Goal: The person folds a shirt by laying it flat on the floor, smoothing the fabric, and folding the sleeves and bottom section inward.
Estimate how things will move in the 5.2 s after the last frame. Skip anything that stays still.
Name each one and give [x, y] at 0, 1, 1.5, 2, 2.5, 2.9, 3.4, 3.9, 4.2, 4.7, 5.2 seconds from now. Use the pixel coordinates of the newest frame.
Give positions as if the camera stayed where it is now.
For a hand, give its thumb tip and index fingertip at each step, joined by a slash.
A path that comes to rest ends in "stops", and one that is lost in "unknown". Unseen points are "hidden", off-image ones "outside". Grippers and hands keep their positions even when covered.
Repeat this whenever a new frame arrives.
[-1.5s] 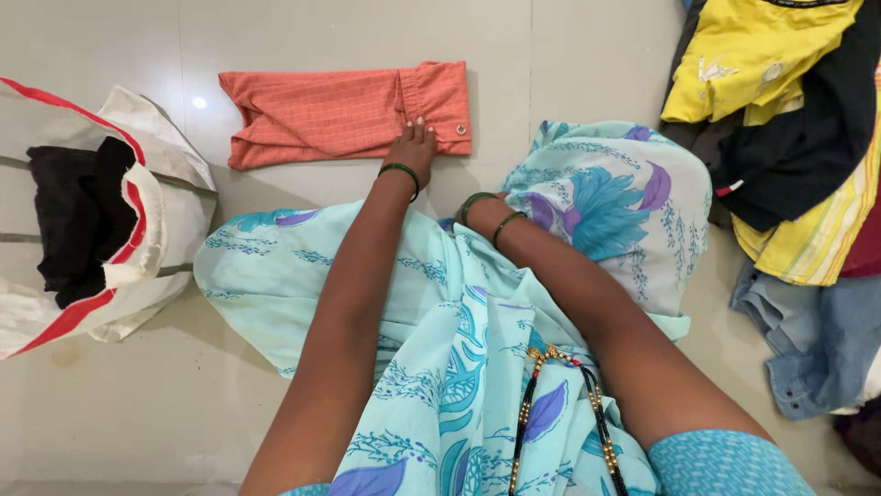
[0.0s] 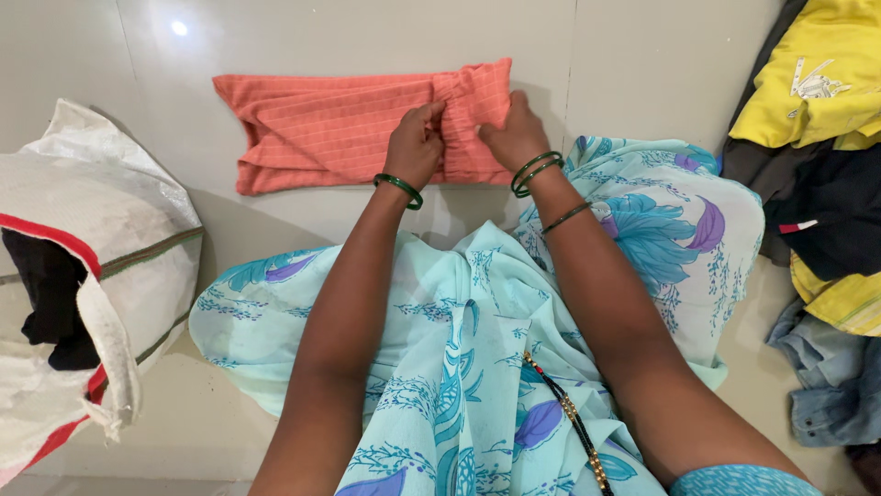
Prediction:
coral checked shirt: [365, 127] [387, 127] [379, 129] [379, 132] [384, 140] [385, 153] [387, 165] [386, 165] [384, 168] [394, 161] [412, 144]
left hand: [429, 137]/[441, 104] [427, 101]/[429, 131] [420, 134]/[404, 109] [445, 125]/[418, 74] [449, 133]/[419, 82] [452, 163]/[434, 115] [445, 189]/[433, 150] [463, 227]/[450, 196] [464, 233]/[458, 200] [473, 224]/[456, 187] [480, 217]/[473, 168]
right hand: [480, 127]/[505, 104] [496, 104]/[506, 79] [501, 113]/[509, 87] [461, 157]/[451, 96] [458, 163]/[453, 105] [453, 172]/[449, 119] [448, 183]/[445, 133] [415, 188]/[402, 144] [404, 186]/[389, 138] [396, 134]/[386, 95] [494, 121]/[531, 99]

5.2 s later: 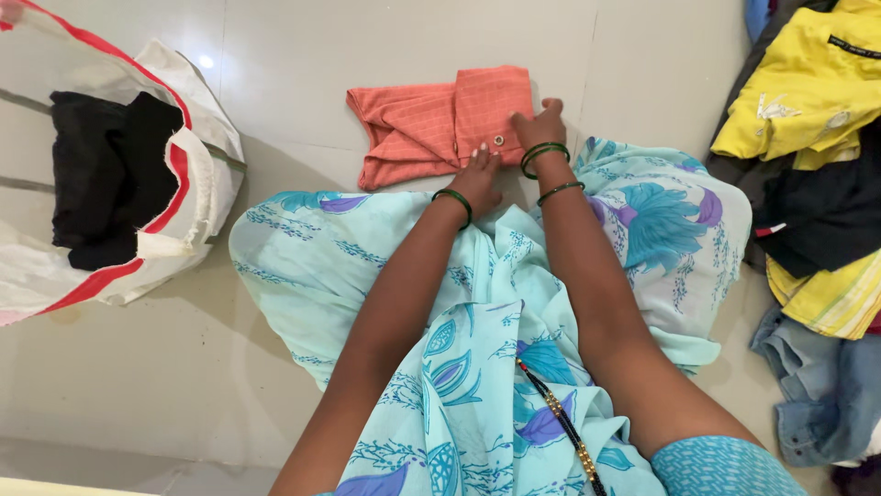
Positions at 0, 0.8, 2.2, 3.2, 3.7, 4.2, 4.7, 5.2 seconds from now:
coral checked shirt: [443, 128] [446, 117] [502, 100] [464, 124] [477, 118] [476, 47] [479, 67] [482, 98]
left hand: [498, 196]/[495, 153] [487, 119]/[472, 117] [424, 105]/[434, 112] [417, 95]/[411, 113] [443, 109]/[434, 130] [418, 87]/[447, 81] [453, 106]/[420, 94] [448, 91]/[422, 81]
right hand: [517, 115]/[548, 102] [497, 120]/[517, 111] [558, 85]/[567, 55] [443, 101]/[467, 63] [494, 115]/[528, 88] [499, 81]/[509, 46] [499, 107]/[497, 104] [549, 78]/[559, 68]

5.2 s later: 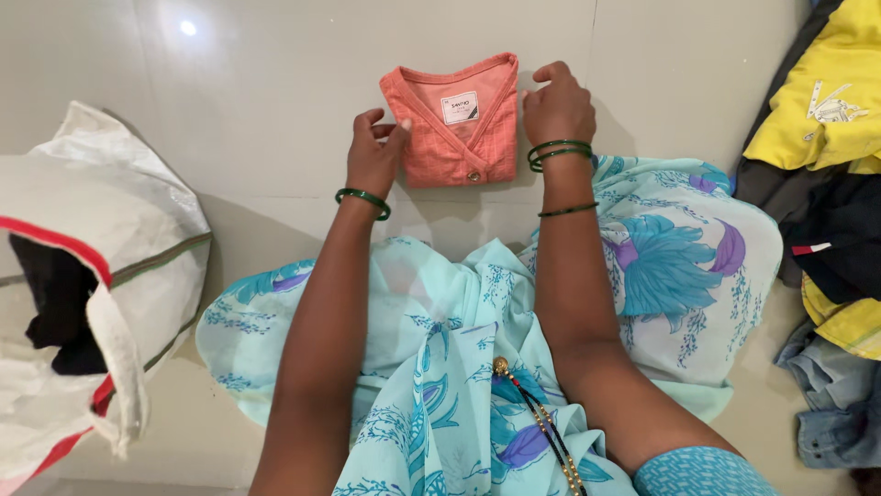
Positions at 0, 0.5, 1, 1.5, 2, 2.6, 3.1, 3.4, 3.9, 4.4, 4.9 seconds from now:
coral checked shirt: [453, 124] [448, 132] [452, 132] [451, 133] [449, 132] [451, 133] [454, 131] [453, 133] [454, 124] [447, 106] [444, 104]
left hand: [411, 123]/[381, 108] [387, 101]/[387, 106] [386, 105]/[388, 120] [381, 99]/[381, 116] [407, 147]/[395, 159] [404, 140]/[383, 157] [405, 139]/[386, 160] [411, 144]/[385, 166] [410, 168]/[387, 173] [418, 177]/[394, 172] [409, 168]/[387, 173]
right hand: [531, 93]/[542, 80] [493, 99]/[508, 86] [510, 83]/[522, 88] [510, 89]/[526, 84] [504, 116]/[516, 108] [505, 117]/[518, 110] [508, 114]/[527, 113] [504, 131]/[528, 125] [509, 149]/[534, 143] [503, 160]/[520, 144] [504, 153]/[526, 141]

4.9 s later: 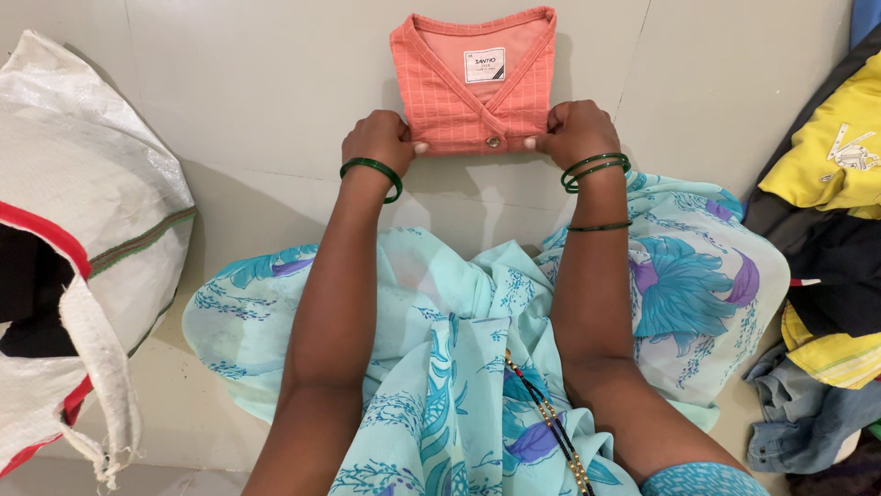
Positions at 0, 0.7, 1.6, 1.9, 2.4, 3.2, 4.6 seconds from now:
coral checked shirt: [475, 85] [471, 85] [493, 74] [494, 74] [493, 75] [494, 67] [466, 130]
left hand: [428, 150]/[404, 152] [462, 170]/[430, 175] [463, 145]/[445, 147] [458, 151]/[444, 149] [442, 89]/[425, 103] [418, 70]/[381, 62] [444, 108]/[425, 68]
right hand: [528, 146]/[553, 136] [490, 143]/[503, 126] [476, 126]/[489, 113] [482, 113]/[490, 114] [517, 66]/[536, 36] [458, 124]/[447, 64] [463, 122]/[470, 71]

